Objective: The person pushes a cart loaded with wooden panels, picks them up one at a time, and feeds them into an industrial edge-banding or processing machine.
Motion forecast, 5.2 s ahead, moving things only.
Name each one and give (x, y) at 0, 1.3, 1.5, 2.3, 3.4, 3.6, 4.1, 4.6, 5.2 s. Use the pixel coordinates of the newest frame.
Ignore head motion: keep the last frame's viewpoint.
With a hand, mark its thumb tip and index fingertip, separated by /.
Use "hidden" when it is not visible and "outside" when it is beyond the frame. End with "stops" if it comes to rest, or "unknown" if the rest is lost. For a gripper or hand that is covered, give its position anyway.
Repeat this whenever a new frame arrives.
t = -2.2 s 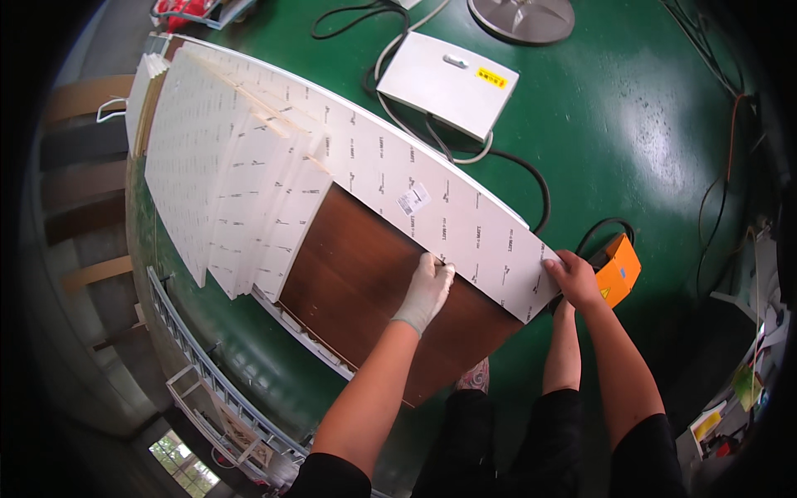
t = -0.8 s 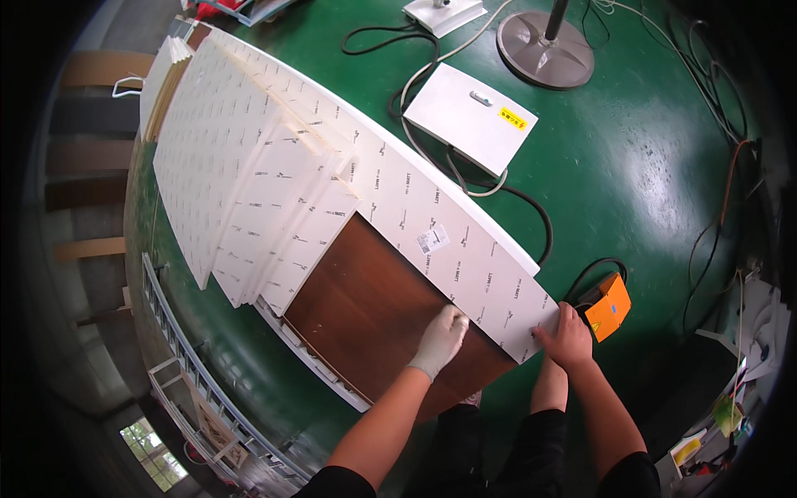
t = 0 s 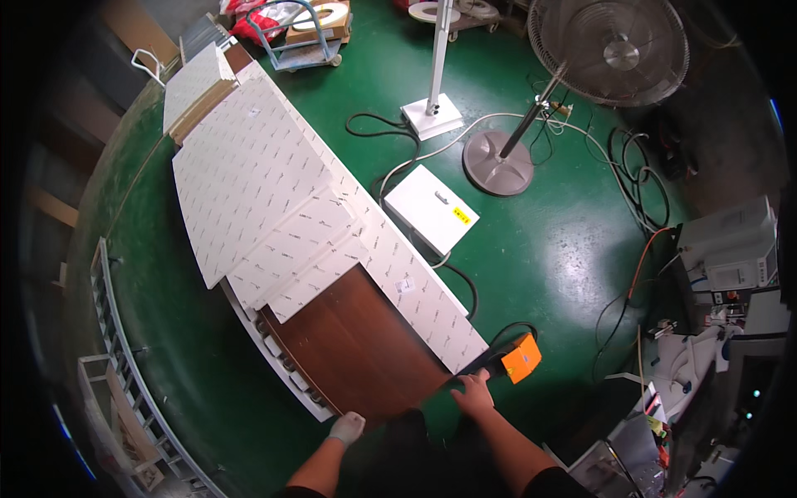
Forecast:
left hand: (363, 416)/(362, 418) (408, 401)/(403, 393) (369, 400)/(366, 396) (310, 277)/(296, 268) (377, 322)/(355, 305) (373, 316)/(354, 296) (369, 311)/(350, 293) stops
right hand: (453, 390)/(461, 375) (617, 391)/(616, 394) (619, 387)/(619, 390) (617, 377)/(620, 379) (618, 377)/(617, 379) (623, 389)/(619, 392) (638, 387)/(633, 388) (628, 366)/(625, 369) (619, 348)/(617, 353)

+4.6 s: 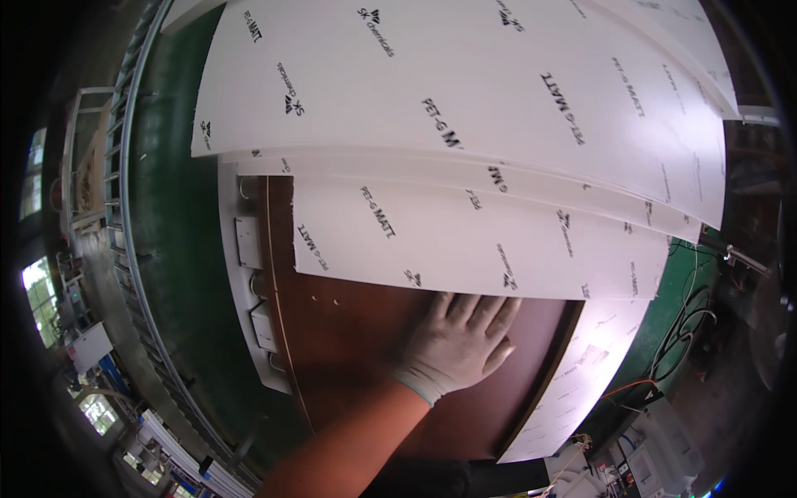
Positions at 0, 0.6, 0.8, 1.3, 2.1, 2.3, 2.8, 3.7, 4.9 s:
left hand: (510, 344)/(512, 291) (512, 345)/(516, 290) (515, 343)/(516, 291) (510, 337)/(515, 282) (489, 318)/(498, 283) (473, 379)/(483, 361) (465, 443)/(467, 415) (454, 401)/(457, 359) (441, 448)/(466, 412)
right hand: outside (594, 493)/(587, 493) (592, 491)/(586, 491) outside outside outside outside outside outside

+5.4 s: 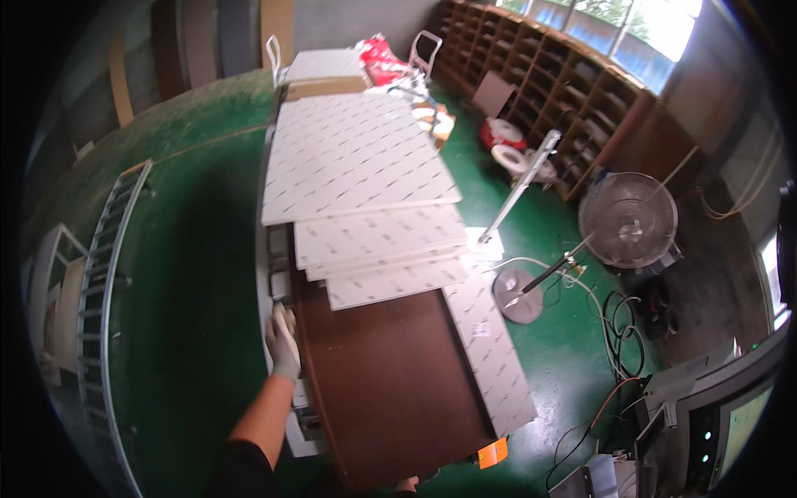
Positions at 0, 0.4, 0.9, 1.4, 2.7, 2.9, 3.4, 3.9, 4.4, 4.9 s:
large white film-covered panel: (352, 156) (349, 153) (343, 202) (326, 291) (396, 379) (420, 403) (439, 455) (405, 478) (402, 469) (404, 477)
left hand: (270, 310)/(280, 314) (265, 210)/(271, 215) (282, 284)/(289, 283) (288, 381)/(295, 373) (274, 303)/(281, 316) (283, 321)/(290, 332) (302, 341)/(308, 357) (335, 339)/(336, 347) (268, 344)/(264, 349) (275, 351)/(270, 356)
right hand: outside outside (389, 437)/(391, 432) (347, 389)/(325, 381) outside outside outside outside outside outside

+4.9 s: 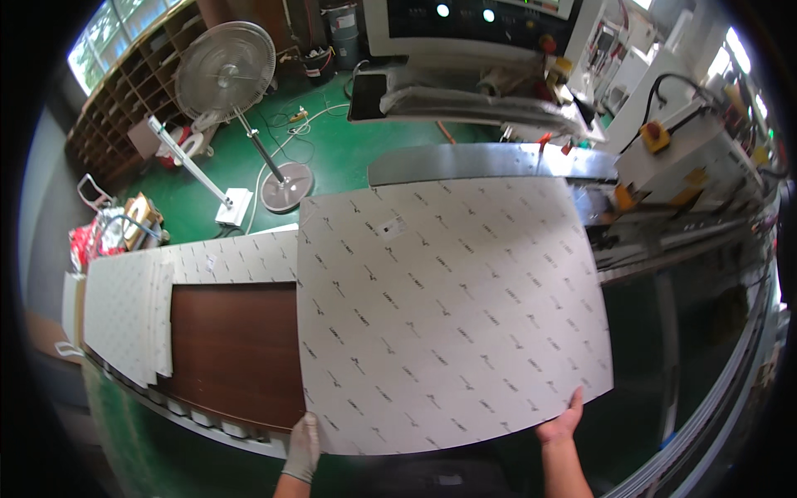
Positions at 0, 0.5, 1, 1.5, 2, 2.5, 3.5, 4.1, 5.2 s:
large white film-covered panel: (448, 311) (441, 310) (438, 312) (448, 306) (453, 302) (435, 305) (212, 371) (183, 399) (129, 350)
left hand: (309, 414)/(319, 421) (312, 424)/(317, 433) (311, 428)/(310, 437) (304, 398)/(317, 406) (312, 381)/(321, 385) (312, 391)/(322, 393) (164, 442)/(179, 450) (157, 470)/(169, 476) (93, 364)/(97, 359)
right hand: (581, 386)/(559, 373) (589, 389)/(564, 380) (587, 391)/(562, 383) (581, 387)/(562, 376) (597, 349)/(597, 353) (593, 323)/(584, 330) (388, 356)/(388, 362) (327, 409)/(330, 404) (200, 438)/(222, 442)

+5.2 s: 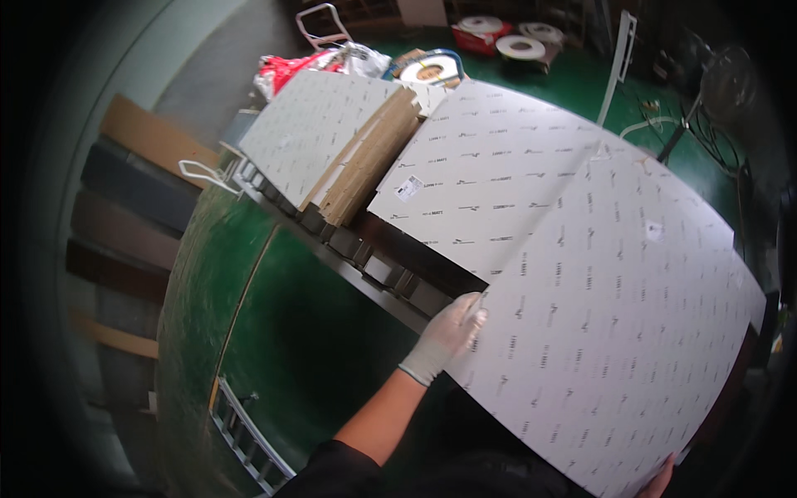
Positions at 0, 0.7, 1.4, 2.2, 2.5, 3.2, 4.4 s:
large white film-covered panel: (610, 324) (633, 354) (595, 329) (578, 345) (597, 380) (653, 456) (663, 430)
left hand: (484, 316)/(479, 298) (448, 318)/(452, 326) (470, 282)/(474, 287) (455, 280)/(447, 292) (539, 333)/(531, 339) (682, 427)/(668, 431) (719, 399)/(713, 397)
right hand: (671, 455)/(660, 455) (661, 477)/(648, 479) (660, 464)/(645, 456) (614, 488)/(603, 484) outside unknown

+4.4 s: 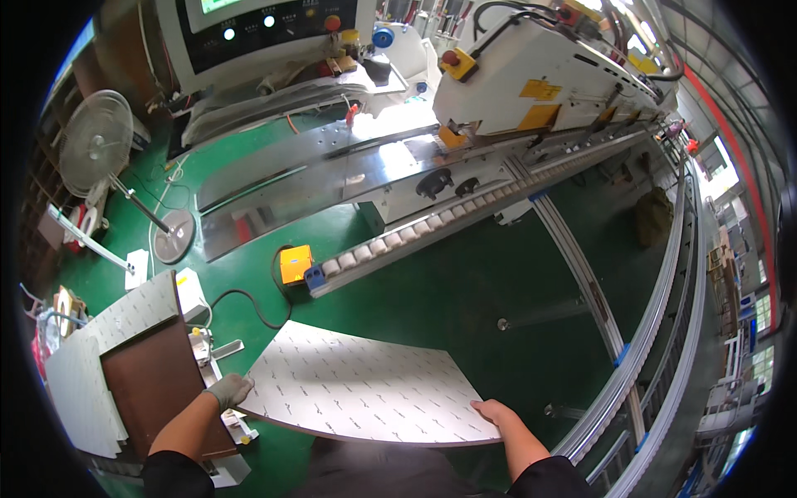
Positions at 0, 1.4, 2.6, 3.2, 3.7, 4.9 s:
large white film-covered panel: (367, 386) hidden hidden (362, 285) stops
long white film-covered panel: (75, 392) (75, 392) (75, 392) (75, 392) (75, 392) (131, 409)
left hand: (248, 390)/(243, 392) (311, 345)/(309, 358) (295, 315)/(294, 319) (352, 369)/(350, 373) (202, 484)/(206, 477) (166, 463)/(170, 453)
right hand: (468, 403)/(474, 410) (458, 266)/(461, 271) (451, 239)/(446, 245) (418, 336)/(418, 338) (356, 344)/(358, 342) (151, 428)/(159, 431)

